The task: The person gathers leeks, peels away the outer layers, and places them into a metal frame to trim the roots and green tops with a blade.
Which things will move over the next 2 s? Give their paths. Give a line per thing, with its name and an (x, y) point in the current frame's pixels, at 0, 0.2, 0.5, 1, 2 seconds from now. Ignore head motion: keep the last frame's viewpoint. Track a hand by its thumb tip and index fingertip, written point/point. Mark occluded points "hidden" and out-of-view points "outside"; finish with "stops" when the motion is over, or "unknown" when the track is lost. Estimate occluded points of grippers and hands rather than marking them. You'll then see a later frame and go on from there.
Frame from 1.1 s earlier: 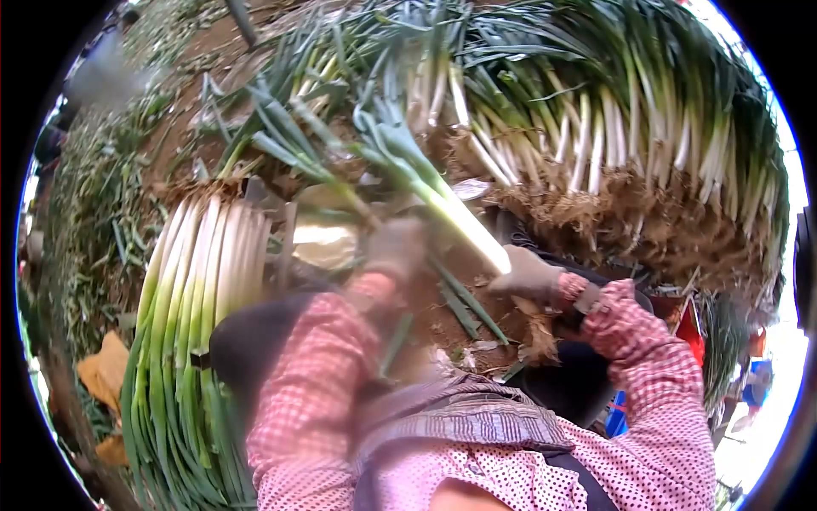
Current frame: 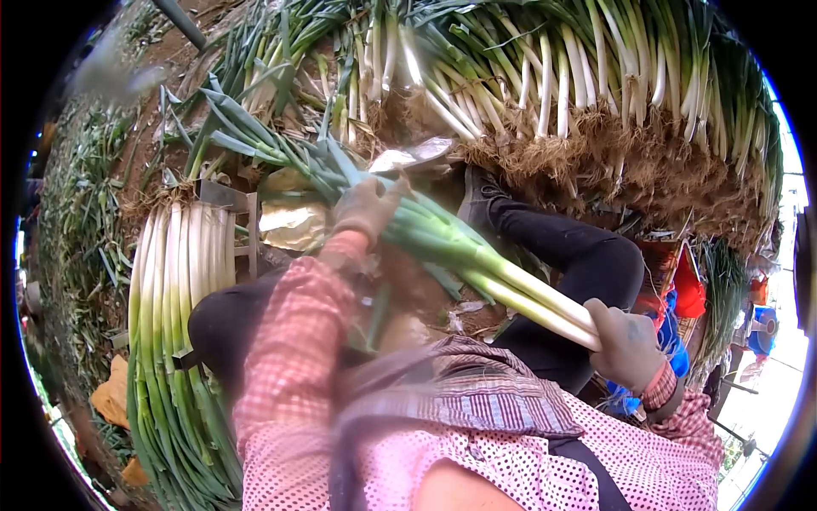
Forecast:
bunch of leeks: (453, 245) (462, 256) (455, 245) (415, 174) (173, 342)
left hand: (403, 190)/(384, 191) (396, 178)/(387, 179) (390, 176)/(390, 122) (480, 186)/(469, 187) (197, 400)/(169, 398)
right hand: (600, 339)/(594, 310) (607, 346)/(602, 319) (604, 349)/(604, 321) (609, 374)/(614, 317) (178, 238)/(166, 246)

